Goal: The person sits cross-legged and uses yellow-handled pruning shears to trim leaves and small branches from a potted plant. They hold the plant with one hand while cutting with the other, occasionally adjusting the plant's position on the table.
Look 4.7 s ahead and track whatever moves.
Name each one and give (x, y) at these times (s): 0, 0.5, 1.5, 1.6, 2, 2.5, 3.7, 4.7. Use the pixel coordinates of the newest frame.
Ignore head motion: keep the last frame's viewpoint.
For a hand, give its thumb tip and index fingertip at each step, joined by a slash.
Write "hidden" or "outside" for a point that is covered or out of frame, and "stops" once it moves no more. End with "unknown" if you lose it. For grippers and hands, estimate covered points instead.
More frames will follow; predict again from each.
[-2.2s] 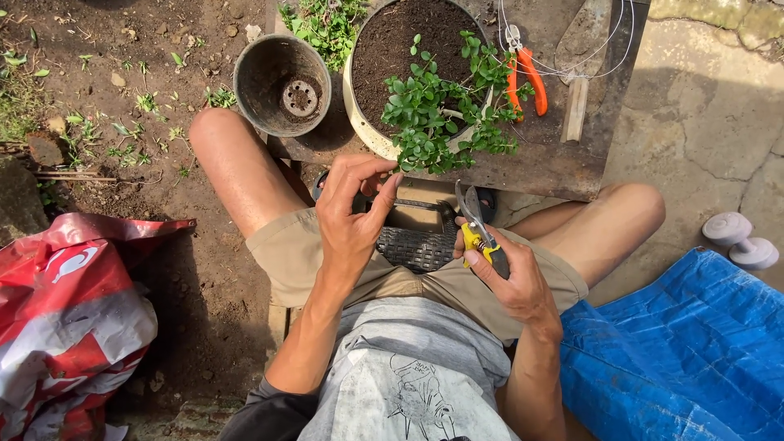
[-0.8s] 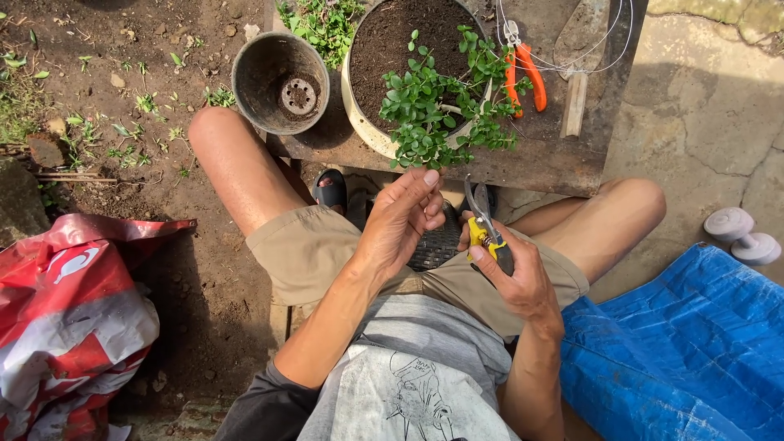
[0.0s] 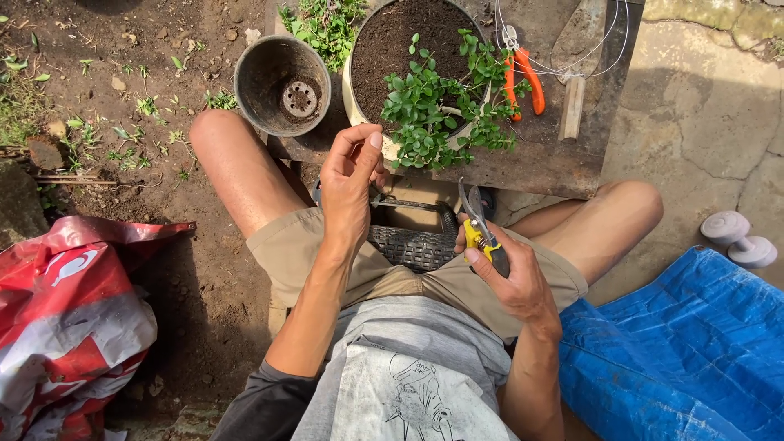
yellow-handled pruning shears: (478, 230) (466, 227) (460, 230) (458, 232) (433, 251) (448, 227) (445, 205) (447, 208)
left hand: (376, 137)/(378, 130) (386, 135)/(384, 133) (367, 118)/(362, 122) (369, 120)/(364, 123) (381, 130)/(376, 134) (402, 154)/(397, 174) (449, 106)/(437, 102) (434, 102)/(433, 103)
right hand: (464, 249)/(459, 224) (455, 240)/(447, 212) (449, 248)/(437, 222) (448, 251)/(436, 224) (418, 279)/(404, 245) (447, 248)/(418, 223) (440, 214)/(418, 217) (446, 216)/(416, 217)

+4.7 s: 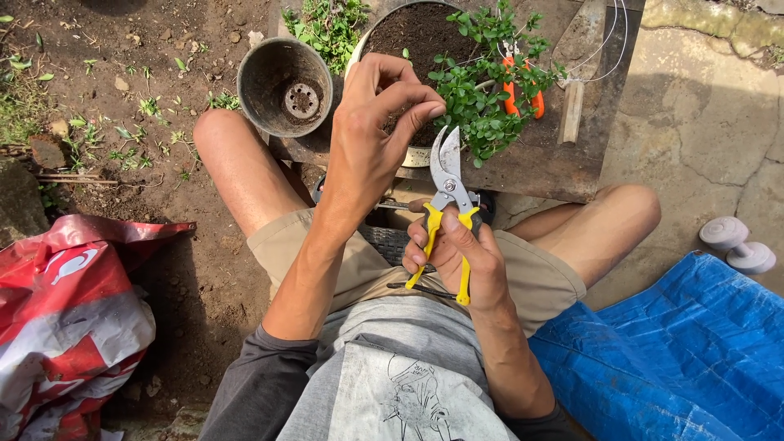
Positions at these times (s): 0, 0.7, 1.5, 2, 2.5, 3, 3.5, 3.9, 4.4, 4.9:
yellow-handled pruning shears: (450, 206) (456, 222) (456, 224) (461, 224) (459, 227) (448, 225) (430, 193) (429, 185) (424, 183) (429, 180)
left hand: (438, 100)/(437, 101) (310, 7)/(309, 2) (321, 29)/(318, 23) (402, 142)/(400, 127) (424, 107)/(419, 87) (421, 102)/(426, 94) (421, 97)/(428, 79) (425, 102)/(427, 91) stops
right hand: (448, 214)/(418, 215) (452, 240)/(455, 250) (452, 242)/(449, 247) (456, 242)/(452, 243) (453, 246)/(456, 247) (443, 245)/(436, 241) (426, 207)/(404, 213) (420, 194)/(398, 198) (410, 186)/(395, 204) (426, 189)/(396, 184)

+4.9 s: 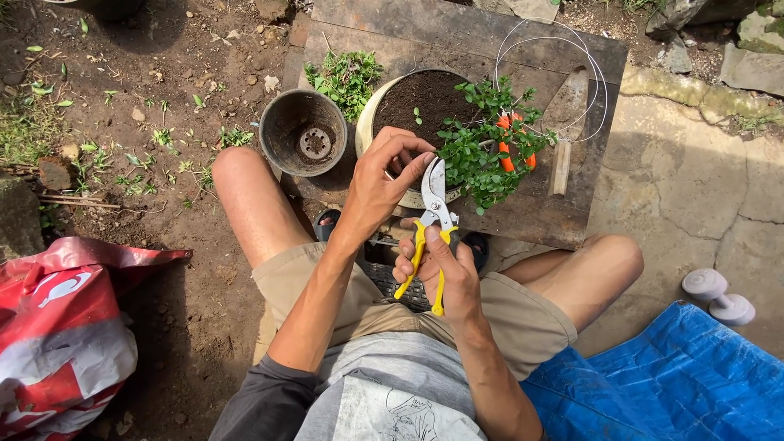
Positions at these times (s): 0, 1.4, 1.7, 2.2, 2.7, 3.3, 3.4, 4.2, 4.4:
yellow-handled pruning shears: (435, 223) (431, 228) (423, 252) (436, 264) (435, 267) (436, 264) (440, 262) (448, 268) (449, 269)
left hand: (432, 155)/(433, 147) (429, 148)/(428, 146) (396, 136)/(406, 138) (334, 70)/(325, 56) (326, 68)/(316, 39) (422, 178)/(421, 160) (432, 187)/(431, 169) (449, 179)/(447, 170) (460, 187)/(449, 170)
right hand: (431, 231)/(403, 225) (425, 242)/(407, 245) (420, 265)/(395, 256) (432, 278)/(408, 267) (430, 281)/(408, 270) (434, 276)/(417, 278) (438, 277)/(420, 278) (445, 281)/(431, 280) (445, 282)/(431, 279)

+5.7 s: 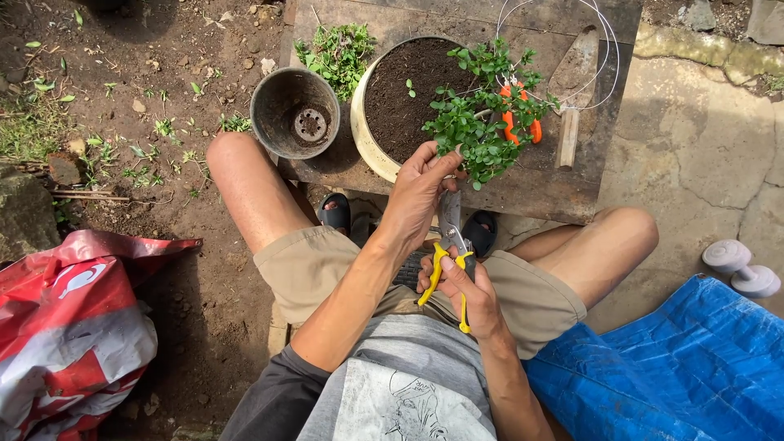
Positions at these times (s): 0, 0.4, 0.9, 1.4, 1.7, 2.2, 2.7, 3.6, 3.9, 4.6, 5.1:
yellow-handled pruning shears: (451, 249) (457, 248) (464, 247) (467, 248) (471, 248) stops
left hand: (465, 154)/(459, 147) (483, 182)/(465, 165) (480, 175)/(472, 154) (484, 172)/(471, 152) (492, 164)/(474, 152) (472, 171)/(461, 154) (451, 174)/(454, 165) (412, 184)/(412, 173) (413, 183)/(412, 173) (415, 190)/(405, 179) (416, 191)/(411, 172)
right hand: (448, 262)/(432, 258) (453, 261)/(437, 254) (461, 261)/(445, 254) (463, 262)/(447, 252) (467, 261)/(451, 253) (474, 256)/(460, 251) (477, 257)/(463, 254) (472, 259)/(461, 256) (473, 258)/(462, 255) (472, 259)/(461, 255) (470, 258)/(455, 252)

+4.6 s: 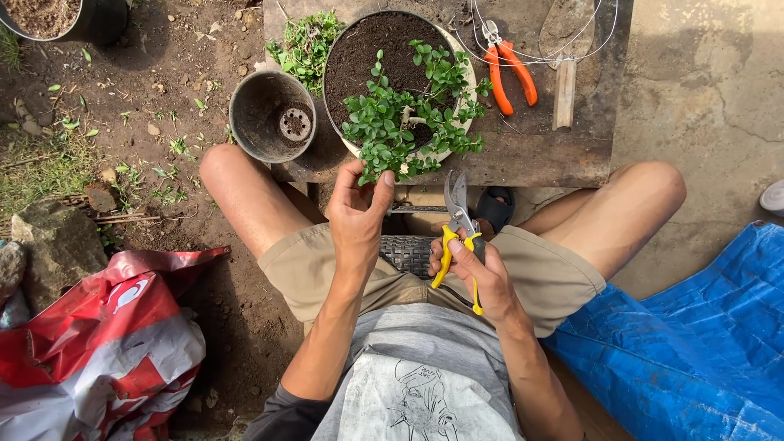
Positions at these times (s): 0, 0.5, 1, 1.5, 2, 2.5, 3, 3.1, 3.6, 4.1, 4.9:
left hand: (383, 182)/(374, 171) (384, 183)/(379, 163) (388, 184)/(384, 166) (384, 185)/(380, 167) (380, 186)/(378, 162) (381, 187)/(379, 161) (385, 190)/(377, 162) (382, 192)/(376, 162) (369, 162)/(392, 162) (379, 161)/(393, 165) (363, 178)/(358, 179)
right hand: (456, 244)/(447, 241) (456, 243)/(442, 238) (455, 241)/(444, 238) (456, 242)/(445, 241) (453, 244)/(441, 241) (453, 243)/(443, 241) (455, 243)/(444, 242) (455, 243)/(444, 241) (454, 242)/(443, 238) (457, 241)/(448, 241) (447, 253)/(432, 251)

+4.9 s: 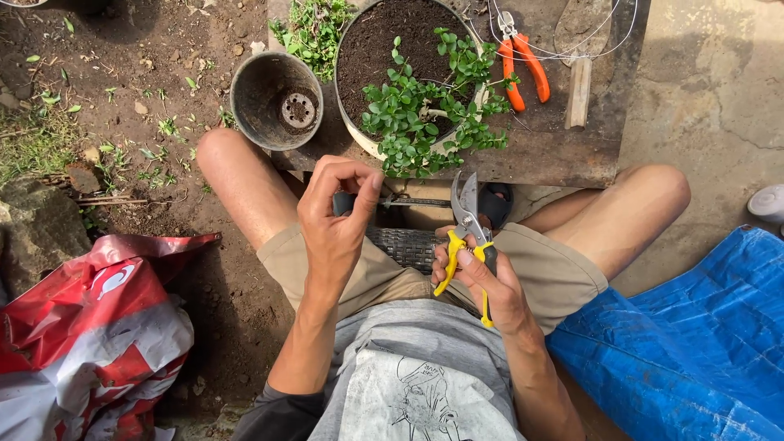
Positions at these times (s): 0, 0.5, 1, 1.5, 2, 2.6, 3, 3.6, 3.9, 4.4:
yellow-handled pruning shears: (469, 239) (462, 252) (428, 252) (416, 242) (414, 237) (415, 238) (445, 256) (461, 257) (461, 247) (461, 239)
left hand: (384, 173)/(378, 173) (416, 157)/(411, 146) (392, 152)/(394, 142) (388, 147)/(388, 142) (393, 152)/(389, 148) (386, 151)/(383, 146) (310, 91)/(311, 87) (307, 83)/(316, 69) (306, 229)/(362, 225) (354, 190)/(377, 191)
right hand: (463, 252)/(446, 249) (455, 275)/(432, 251) (430, 274)/(392, 257) (415, 256)/(388, 261) (410, 252)/(389, 267) (411, 252)/(391, 269) (442, 281)/(411, 263) (457, 276)/(437, 264) (459, 268)/(436, 268) (459, 264)/(427, 240)

